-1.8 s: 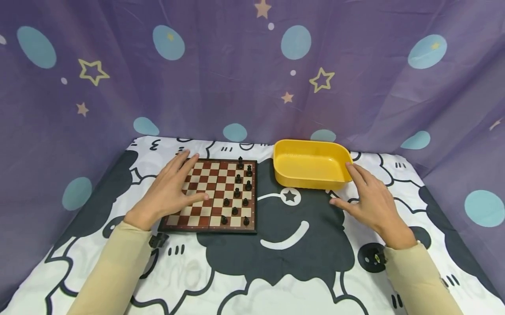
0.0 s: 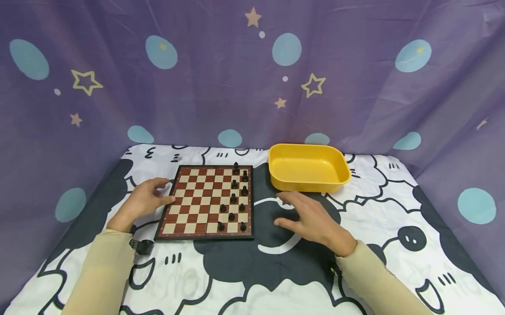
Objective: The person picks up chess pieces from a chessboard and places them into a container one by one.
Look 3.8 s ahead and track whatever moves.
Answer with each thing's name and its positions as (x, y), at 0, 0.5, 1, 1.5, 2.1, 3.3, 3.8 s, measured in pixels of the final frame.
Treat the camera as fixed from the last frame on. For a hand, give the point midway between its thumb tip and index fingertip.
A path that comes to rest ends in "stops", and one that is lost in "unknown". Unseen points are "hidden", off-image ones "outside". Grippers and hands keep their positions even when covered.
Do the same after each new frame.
black chess rook: (243, 227) (243, 227) (243, 227) (243, 227) (242, 226) (246, 226) (268, 205)
right hand: (270, 209) (256, 215) (239, 219) (234, 225) (235, 229) (239, 221) (261, 203)

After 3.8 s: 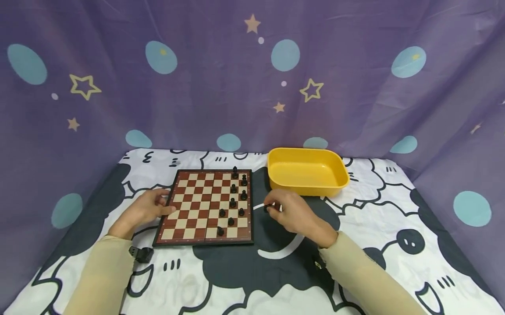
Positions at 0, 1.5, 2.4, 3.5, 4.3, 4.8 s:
black chess rook: (267, 208) (317, 164) stops
right hand: (260, 207) (312, 162) (312, 165) (312, 162) (309, 167) (300, 174)

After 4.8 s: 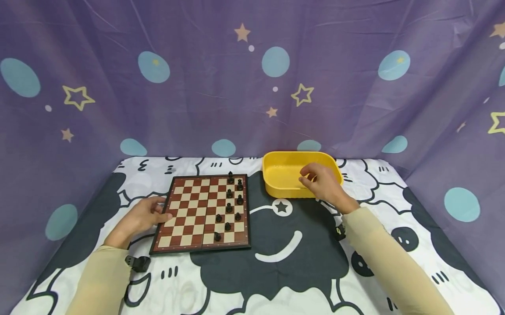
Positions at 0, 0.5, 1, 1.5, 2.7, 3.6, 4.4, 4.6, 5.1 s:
right hand: (294, 177) (285, 185) (272, 194) (259, 200) (235, 214) (230, 216) (229, 216) (229, 216) (231, 212)

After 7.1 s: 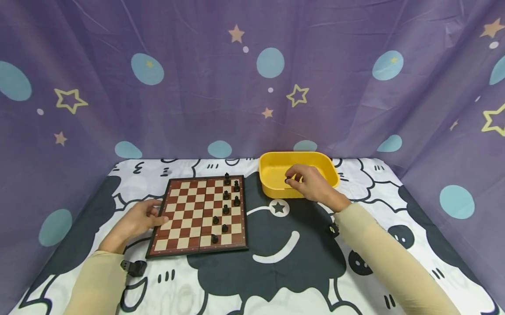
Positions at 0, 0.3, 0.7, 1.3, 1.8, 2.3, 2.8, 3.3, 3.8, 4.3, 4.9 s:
black chess pawn: (287, 180) (294, 173) (302, 166) (300, 168) stops
right hand: (280, 180) (287, 174) (296, 166) (295, 165) (292, 167) (291, 169) (291, 168) (293, 166) (293, 166) (292, 170) (288, 179)

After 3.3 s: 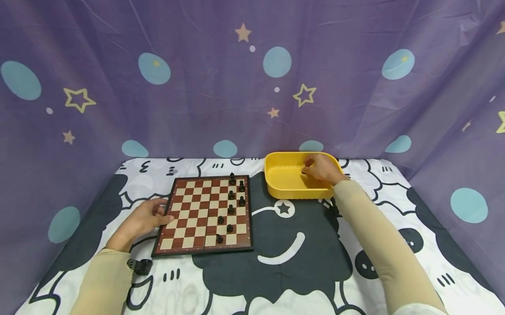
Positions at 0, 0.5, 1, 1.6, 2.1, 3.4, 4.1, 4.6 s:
right hand: (298, 167) (299, 167) (298, 171) (294, 180) (281, 192) (232, 218) (222, 226) (221, 228)

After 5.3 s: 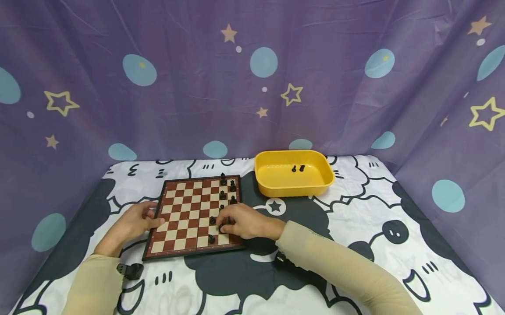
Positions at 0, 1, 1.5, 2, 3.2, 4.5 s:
black chess pawn: (220, 229) (220, 228) (235, 219) (254, 203) (280, 172) (286, 168)
right hand: (213, 228) (213, 228) (227, 220) (247, 204) (273, 171) (280, 165)

